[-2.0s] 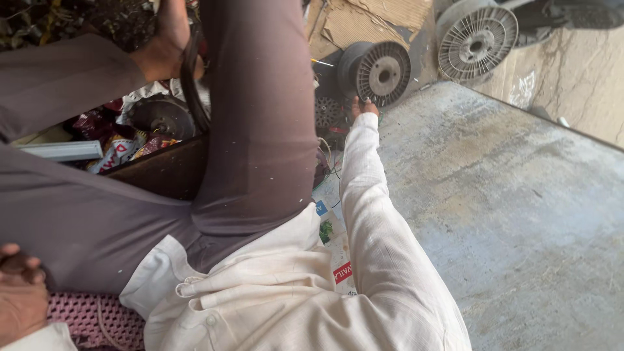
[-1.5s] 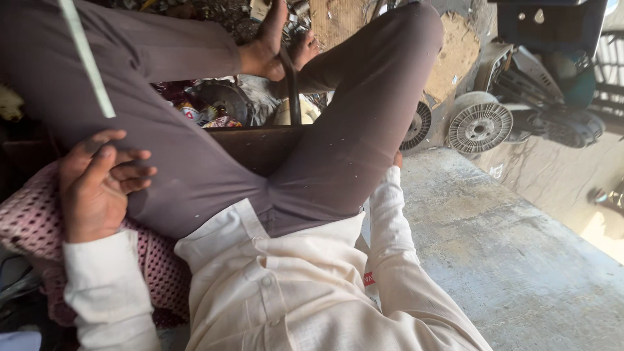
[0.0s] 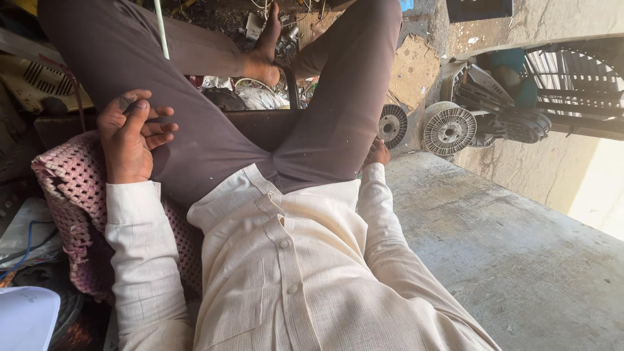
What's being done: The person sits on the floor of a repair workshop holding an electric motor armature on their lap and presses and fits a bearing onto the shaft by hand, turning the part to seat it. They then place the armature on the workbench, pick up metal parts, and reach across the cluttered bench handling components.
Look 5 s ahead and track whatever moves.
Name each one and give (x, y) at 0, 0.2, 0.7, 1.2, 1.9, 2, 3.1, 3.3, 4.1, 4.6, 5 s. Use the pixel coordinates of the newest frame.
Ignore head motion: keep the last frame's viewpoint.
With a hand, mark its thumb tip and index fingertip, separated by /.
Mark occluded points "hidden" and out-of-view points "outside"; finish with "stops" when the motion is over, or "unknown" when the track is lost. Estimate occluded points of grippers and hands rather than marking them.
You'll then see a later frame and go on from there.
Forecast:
left hand: (146, 86)/(150, 81) (147, 86)/(150, 82) (147, 89)/(149, 84) (142, 92)/(146, 85) (146, 110)/(144, 96) (151, 115)/(147, 100) (167, 111)/(161, 91) (168, 111)/(161, 92) (166, 113)/(158, 93) (166, 117)/(157, 98) (268, 115)/(266, 102)
right hand: (389, 124)/(373, 122) (388, 122)/(375, 120) (389, 121)/(377, 121) (392, 121)/(380, 121) (383, 110)/(375, 109) (382, 109)/(374, 107) (395, 117)/(384, 117) (392, 118)/(382, 119) (390, 119)/(380, 119) (395, 118)/(386, 118) (410, 82)/(412, 71)

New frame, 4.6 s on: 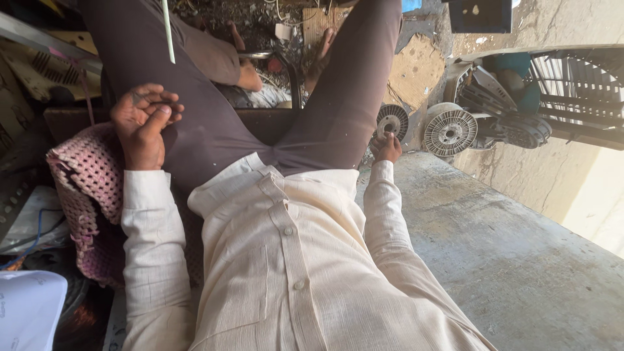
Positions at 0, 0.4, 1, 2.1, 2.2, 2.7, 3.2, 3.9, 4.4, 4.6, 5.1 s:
thin white sleeve tube: (169, 31) (169, 31) (169, 31) (169, 31) (169, 31) (169, 31) outside outside hidden hidden hidden
left hand: (170, 101)/(162, 81) (270, 106)/(269, 93) (235, 121)/(259, 121) (260, 111)/(253, 103) (286, 133)/(280, 125) (209, 55)/(195, 42) (210, 41)/(205, 34) (258, 31)/(263, 33) (216, 87)/(215, 82) (198, 100)/(196, 94) (190, 102)/(184, 94)
right hand: (396, 118)/(387, 117) (412, 83)/(415, 72) (393, 61)/(391, 43) (341, 119)/(328, 120) (346, 104)/(342, 93) (279, 71)/(265, 57) (208, 20)/outside outside outside outside outside

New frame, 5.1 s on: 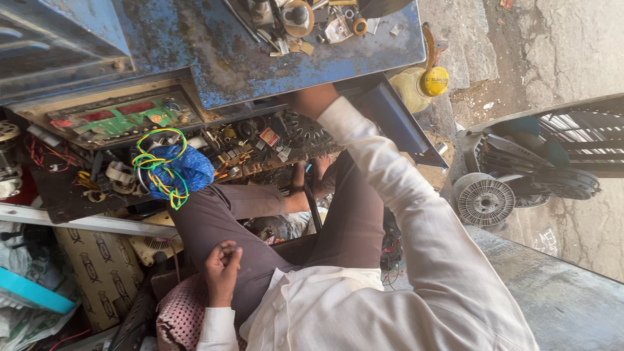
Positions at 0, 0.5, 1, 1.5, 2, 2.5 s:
metal two-bar winding former: hidden hidden (300, 229) (292, 237) (296, 240) (296, 244)
left hand: (240, 248)/(235, 242) (239, 248)/(234, 241) (280, 235)/(287, 217) (294, 251)/(292, 240) (282, 246)/(300, 237) (283, 248)/(303, 239)
right hand: (282, 90)/(275, 74) (282, 80)/(276, 67) (296, 205)/(298, 214) (297, 265)/(295, 233) (307, 260)/(304, 239) (303, 265)/(302, 242)

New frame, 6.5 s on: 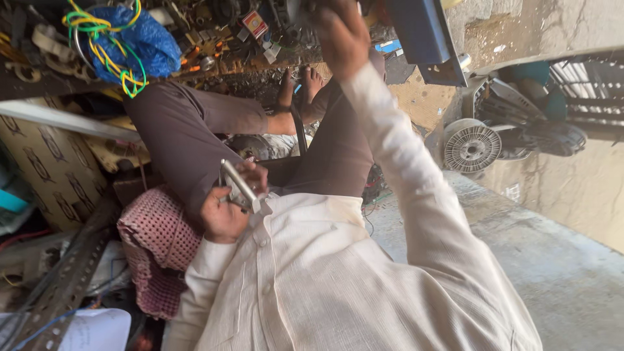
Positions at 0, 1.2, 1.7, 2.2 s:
metal two-bar winding former: (240, 187) (269, 179) stops
left hand: (225, 187)/(251, 165) (249, 180)/(284, 145) (244, 185)/(283, 146) (241, 188)/(283, 146)
right hand: (317, 20)/(320, 4) (283, 188)/(279, 184) stops

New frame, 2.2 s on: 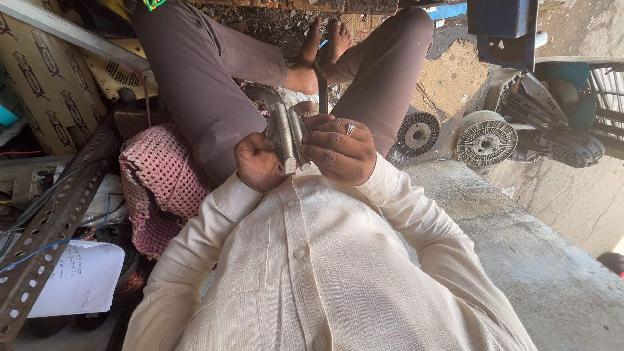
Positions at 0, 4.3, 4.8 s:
metal two-bar winding former: (291, 138) (194, 179) (189, 185)
left hand: (259, 140)/(309, 102) (185, 177)/(199, 179) (183, 200)/(199, 202)

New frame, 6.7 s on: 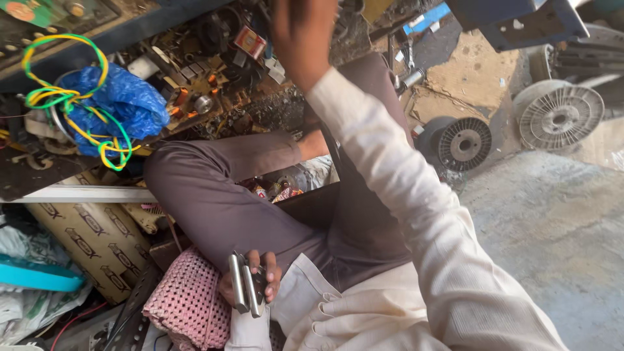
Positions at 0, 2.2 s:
metal two-bar winding former: (246, 284) (311, 192)
left hand: (235, 280)/(255, 273) (286, 185)/(310, 162)

